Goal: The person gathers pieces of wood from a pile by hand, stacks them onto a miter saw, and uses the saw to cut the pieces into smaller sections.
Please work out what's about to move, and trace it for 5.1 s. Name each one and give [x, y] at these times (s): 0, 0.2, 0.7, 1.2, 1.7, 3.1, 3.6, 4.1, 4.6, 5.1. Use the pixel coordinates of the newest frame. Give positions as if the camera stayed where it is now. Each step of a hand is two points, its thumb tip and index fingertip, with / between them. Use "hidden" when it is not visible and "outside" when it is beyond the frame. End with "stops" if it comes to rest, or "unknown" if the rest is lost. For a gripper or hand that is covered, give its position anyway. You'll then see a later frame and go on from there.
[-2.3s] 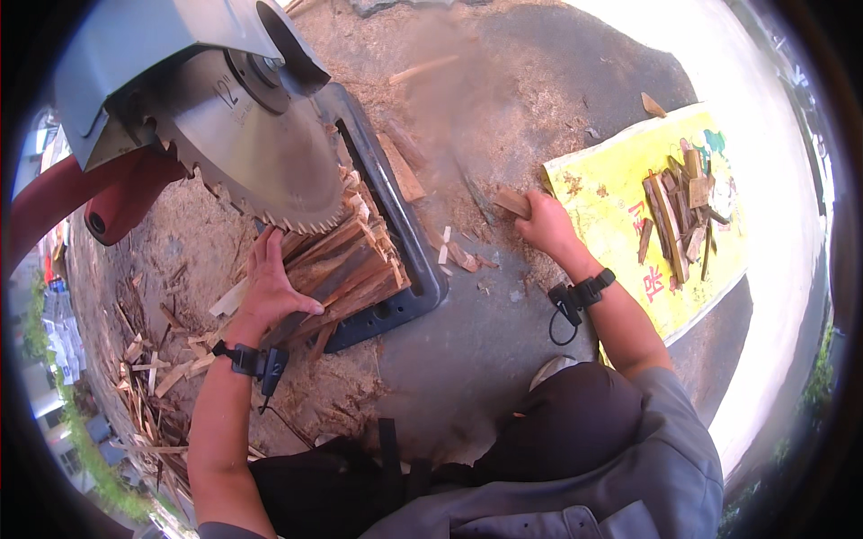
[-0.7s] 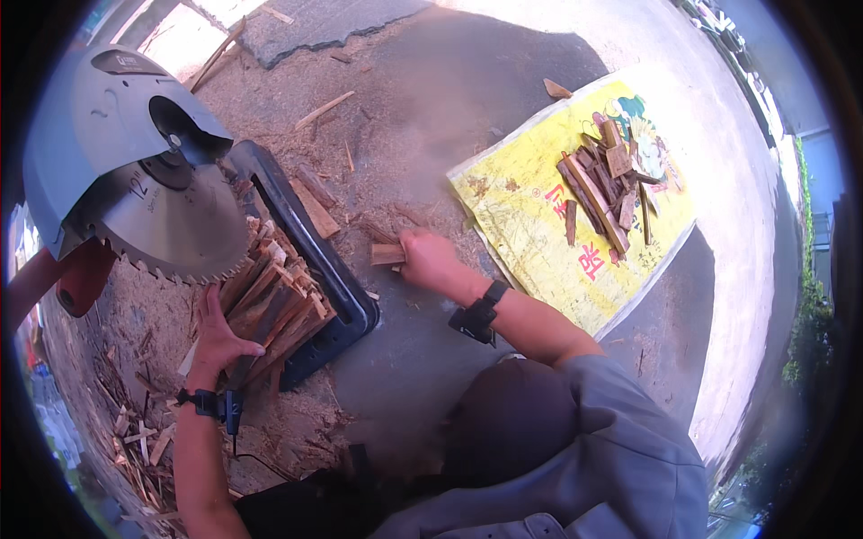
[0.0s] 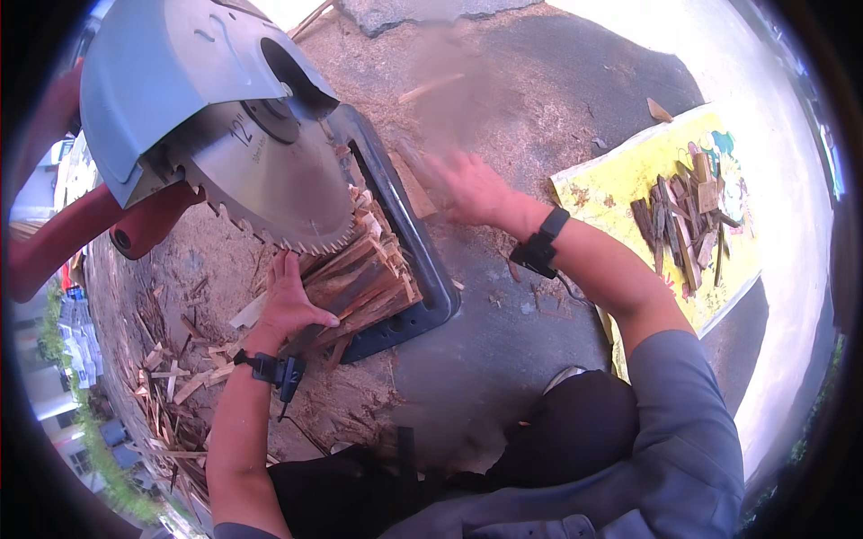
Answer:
bundle of wood strips: [353, 283] [357, 288] [357, 289] [342, 284] [335, 281] [347, 293] [417, 291] [427, 286] [398, 295] [400, 240]
flat tan wood offcut: [414, 186] [412, 187] [413, 145] [435, 145] hidden hidden hidden hidden hidden hidden
long pale wood plank: hidden hidden hidden [217, 373] [224, 374] [218, 374] [249, 354] [261, 342] [259, 345] [270, 332]
left hand: [331, 322]/[293, 247] [337, 321]/[294, 244] [340, 320]/[300, 247] [341, 318]/[305, 239] [352, 308]/[310, 227] [338, 318]/[313, 237] [417, 321]/[411, 241] [416, 322]/[414, 239] [351, 345]/[338, 291] [373, 286]/[356, 231]
right hand: [445, 204]/[439, 156] [423, 212]/[399, 168] [441, 173]/[431, 146] [456, 168]/[448, 147] [664, 198]/[676, 168] [350, 320]/[365, 308] [450, 315]/[465, 311] [484, 293]/[487, 284] [472, 287]/[488, 281] [492, 197]/[497, 197]

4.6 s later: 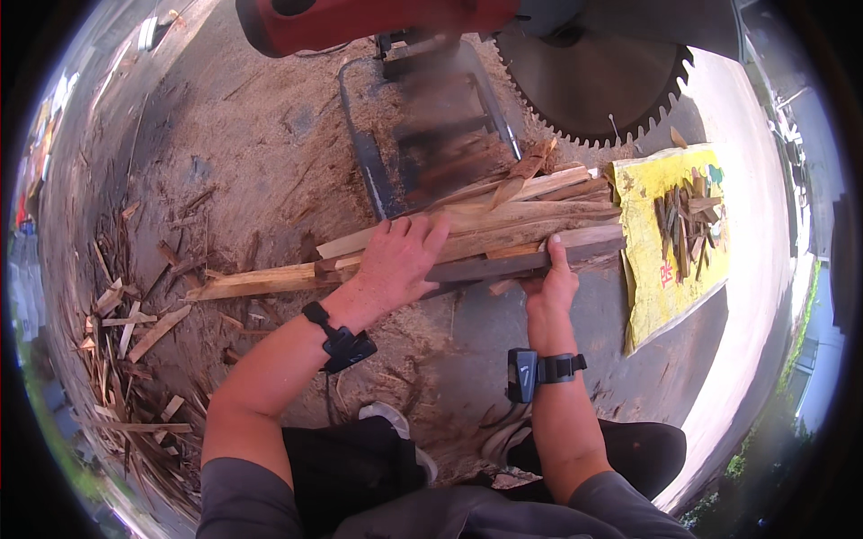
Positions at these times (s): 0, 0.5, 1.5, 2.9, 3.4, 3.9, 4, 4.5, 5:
bundle of wood strips: [485, 232] [488, 180] [499, 177] [505, 179] [506, 177] [487, 179] stops
wood strip with bark: hidden hidden hidden [492, 90] [497, 91] [550, 176] [557, 176] [549, 188] [543, 183]
long pale wood plank: [290, 279] [300, 265] [306, 273] [301, 275] [295, 276] [307, 273] [309, 271] [319, 274] [314, 268]
left hand: [429, 281]/[441, 213] [467, 218]/[472, 156] [485, 225]/[485, 144] [504, 117]/[479, 94] [490, 136]/[490, 130] [505, 213]/[529, 182] [504, 215]/[530, 186] [481, 224]/[506, 202] [479, 212]/[502, 192]
right hand: [551, 235]/[550, 236] [572, 164]/[565, 167] [573, 176]/[569, 176] [570, 177]/[566, 178] [570, 172]/[563, 171] [573, 175]/[566, 172] [576, 176]/[564, 172] [599, 180]/[570, 167] [568, 168]/[559, 165]

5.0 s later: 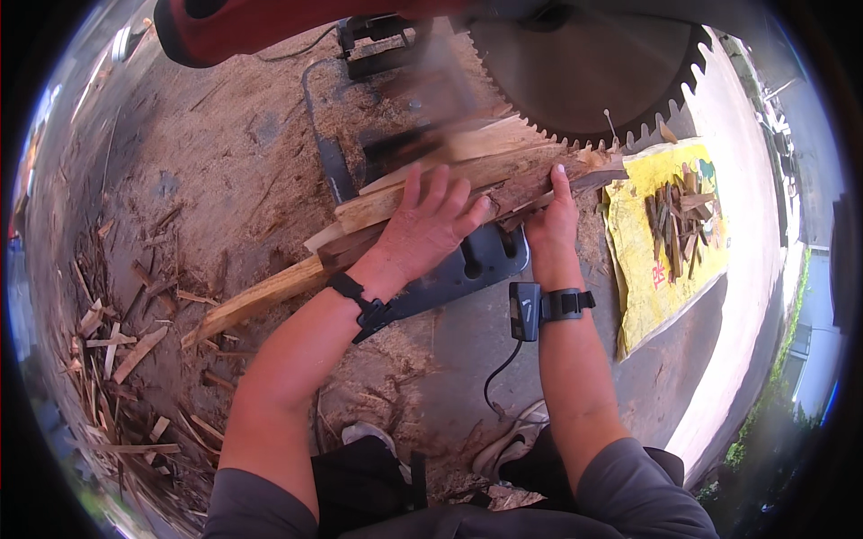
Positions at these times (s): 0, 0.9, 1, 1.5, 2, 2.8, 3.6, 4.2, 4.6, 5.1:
red miter saw head: [452, 13] [452, 13] [452, 13] outside [543, 16] [536, 47] [521, 92] [522, 108] [512, 119] [510, 127]
bundle of wood strips: [465, 182] [464, 183] [460, 182] [451, 181] [454, 191] [430, 200] [407, 214] [387, 226] [370, 233] [361, 236]
left hand: [456, 219]/[480, 196] [443, 230]/[480, 206] [440, 233]/[472, 209] [443, 230]/[468, 207] [450, 231]/[475, 206] [444, 233]/[471, 202] [445, 223]/[466, 189] [461, 224]/[479, 194] [463, 214]/[476, 189] [463, 206]/[471, 184]

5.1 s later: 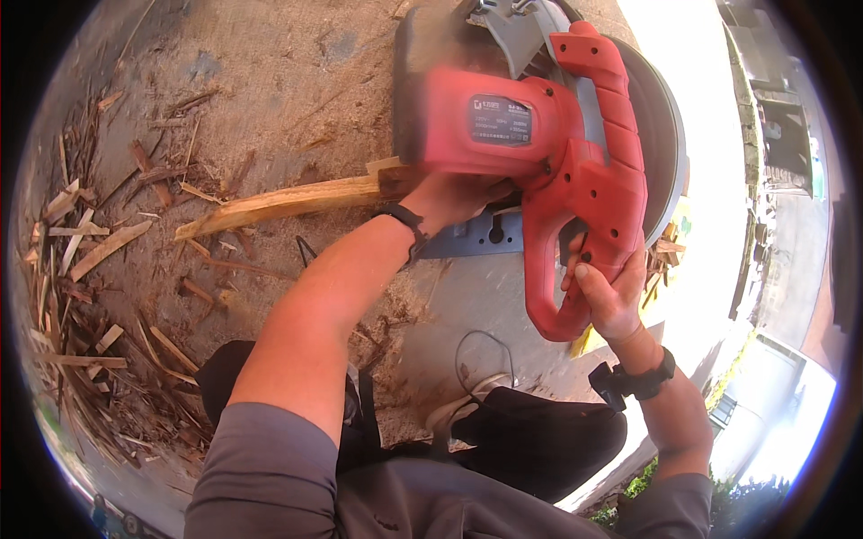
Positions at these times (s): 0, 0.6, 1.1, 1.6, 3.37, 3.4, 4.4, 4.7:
red miter saw head: [560, 135] [651, 75] [649, 47] [656, 42] [663, 60] [663, 61] [675, 89] [671, 73]
bundle of wood strips: [398, 178] [475, 168] [503, 173] [527, 225] [584, 314] stops
long pale wood plank: [303, 198] [321, 192] [319, 191] [361, 198] [454, 223] [453, 222] [440, 168] [437, 157]
left hand: [502, 182]/[515, 167] [477, 191]/[508, 166] [440, 198]/[460, 133] [468, 233]/[503, 196] [507, 266]/[518, 251] [507, 262]/[516, 249] [476, 171]/[485, 152] [459, 159]/[469, 117]
right hand: [582, 271]/[601, 207] [794, 212]/[778, 125] unknown

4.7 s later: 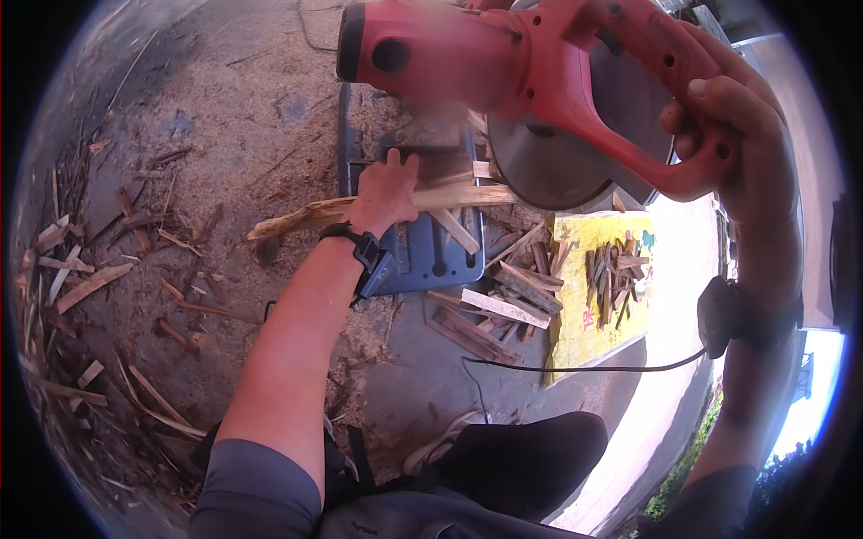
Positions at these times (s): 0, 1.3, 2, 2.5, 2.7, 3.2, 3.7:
red miter saw head: [533, 70] [551, 70] [544, 84] [543, 79] [542, 97] [525, 97] [521, 90]
thin wood stick: hidden [529, 237] [440, 247] [392, 203] [387, 202] [388, 180] [388, 164]
left hand: [402, 205]/[408, 165] [474, 278]/[491, 240] [429, 249]/[422, 242] [413, 209]/[402, 197] [414, 202]/[407, 184] [379, 188]/[366, 167] [376, 171]/[365, 148]
right hand: [697, 84]/[659, 29] [724, 55]/[664, 17] [708, 86]/[662, 46] [693, 78]/[664, 39] [673, 140]/[641, 75] [623, 68]/[585, 84] [618, 64]/[599, 82]

